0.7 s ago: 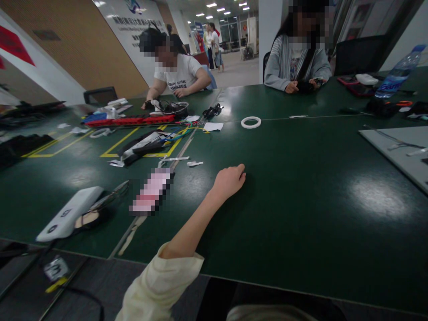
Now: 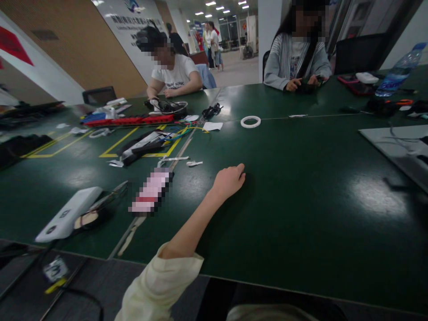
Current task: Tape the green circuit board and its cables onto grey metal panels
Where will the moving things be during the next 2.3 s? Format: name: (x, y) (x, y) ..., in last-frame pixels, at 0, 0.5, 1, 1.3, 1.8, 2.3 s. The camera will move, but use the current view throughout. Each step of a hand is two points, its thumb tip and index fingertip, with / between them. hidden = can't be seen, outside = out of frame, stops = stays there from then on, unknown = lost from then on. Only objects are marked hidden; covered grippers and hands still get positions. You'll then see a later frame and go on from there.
green circuit board on black bracket with cables: hidden (327, 159) (297, 179) (287, 185) (289, 185) (290, 182)
left hand: (245, 175)/(242, 175) (244, 174)/(241, 175) (249, 165)/(249, 168) (258, 179)/(258, 165) (256, 174)/(255, 165) (256, 174)/(252, 163)

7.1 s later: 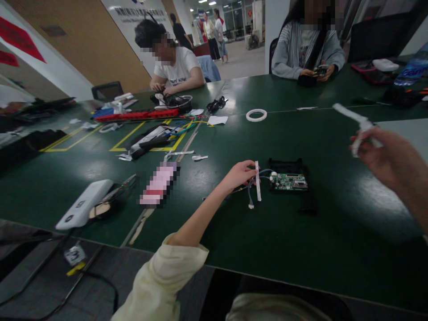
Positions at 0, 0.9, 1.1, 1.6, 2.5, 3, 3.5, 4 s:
green circuit board on black bracket with cables: (290, 182) (297, 180) (299, 179) (295, 180) (289, 182) stops
white tape strip: (352, 114) (237, 179) (236, 177) (238, 176) (242, 175) stops
white tape strip: (359, 140) (258, 153) (261, 149) (237, 168) (226, 187) (226, 187) (234, 191) (233, 189)
right hand: (372, 129)/(357, 141) (246, 175)/(254, 173) (248, 175)/(256, 168) (239, 173)/(237, 165) (230, 192)/(226, 187) (232, 195)/(223, 183) (265, 181)/(256, 164) (392, 158)/(413, 154)

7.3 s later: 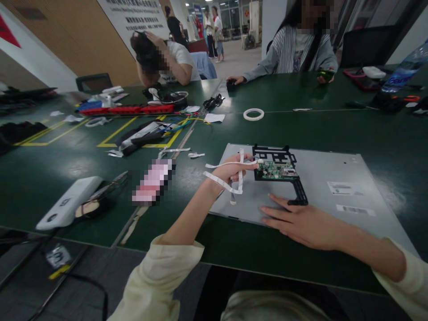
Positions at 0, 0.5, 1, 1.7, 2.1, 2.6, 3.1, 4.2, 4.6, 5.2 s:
green circuit board on black bracket with cables: (278, 170) (280, 177) (280, 182) (283, 184) (283, 183) (281, 182) (278, 183) (283, 184) stops
white tape strip: (231, 163) (237, 167) (243, 173) (245, 175) (246, 176) (246, 178) (244, 177) (301, 152) (309, 145) (304, 148)
white tape strip: (223, 183) (229, 186) (234, 191) (234, 192) (235, 194) (236, 196) (235, 195) (230, 196) (230, 192) (227, 192)
left hand: (259, 167)/(254, 163) (264, 172)/(259, 170) (267, 178)/(264, 177) (269, 181)/(265, 180) (270, 180)/(265, 179) (267, 179)/(265, 180) (267, 179)/(265, 181) (262, 163)/(261, 157) (250, 157)/(247, 155) (245, 167)/(238, 155)
right hand: (288, 228)/(264, 222) (290, 238)/(265, 233) (308, 206)/(291, 195) (317, 175)/(316, 159) (297, 173)/(288, 168) (270, 182)/(266, 178) (263, 182)/(263, 183) (318, 164)/(315, 165) (325, 161)/(322, 162) (320, 162)/(317, 162)

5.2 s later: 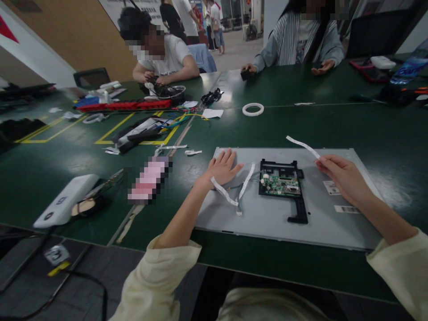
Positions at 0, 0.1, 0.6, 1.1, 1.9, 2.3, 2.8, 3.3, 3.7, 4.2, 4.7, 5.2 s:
white tape strip: (304, 146) (304, 146) (288, 160) (290, 167) (297, 158) (307, 150) (304, 150) (294, 161) (295, 162) (297, 165) (296, 170) (295, 170)
white tape strip: (223, 192) (222, 192) (226, 189) (246, 184) (258, 171) (254, 176) (257, 183) (249, 173) (252, 177) (254, 179) stops
left hand: (242, 165)/(235, 153) (243, 166)/(235, 154) (257, 153)/(259, 146) (276, 154)/(277, 159) (286, 156)/(285, 152) (285, 187)/(290, 153) (279, 197)/(295, 161) (282, 164)/(285, 156) (283, 166)/(287, 155) (283, 171)/(291, 159) (284, 176)/(290, 165) (287, 179)/(289, 163)
right hand: (321, 161)/(317, 161) (320, 161)/(316, 161) (309, 174)/(304, 179) (306, 180)/(303, 184) (312, 172)/(309, 179) (320, 166)/(315, 172) (318, 167)/(313, 173) (309, 172)/(310, 179) (310, 173)/(309, 181) (308, 174)/(309, 181) (305, 177)/(313, 190) (304, 180)/(314, 185)

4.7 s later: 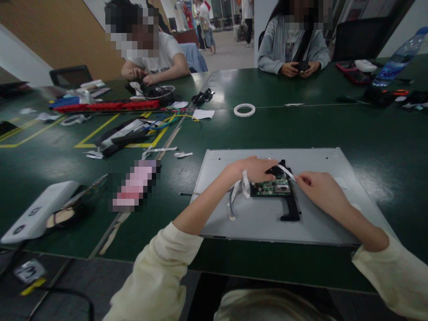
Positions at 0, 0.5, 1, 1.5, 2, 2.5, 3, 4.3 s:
white tape strip: (245, 184) (247, 184) (249, 184) (270, 194) (273, 186) (289, 188) (287, 192) (292, 198)
left hand: (275, 178)/(281, 167) (278, 181)/(280, 164) (284, 176)/(281, 157) (299, 148)/(293, 129) (291, 131)/(289, 118) (286, 193)/(288, 199) (279, 196)/(283, 193) (267, 205)/(279, 203)
right hand: (296, 178)/(303, 190) (295, 181)/(305, 185) (305, 180)/(310, 186) (288, 199)/(279, 188) (293, 202)/(289, 202) (298, 195)/(291, 193) (301, 199)/(293, 197) (322, 206)/(312, 199)

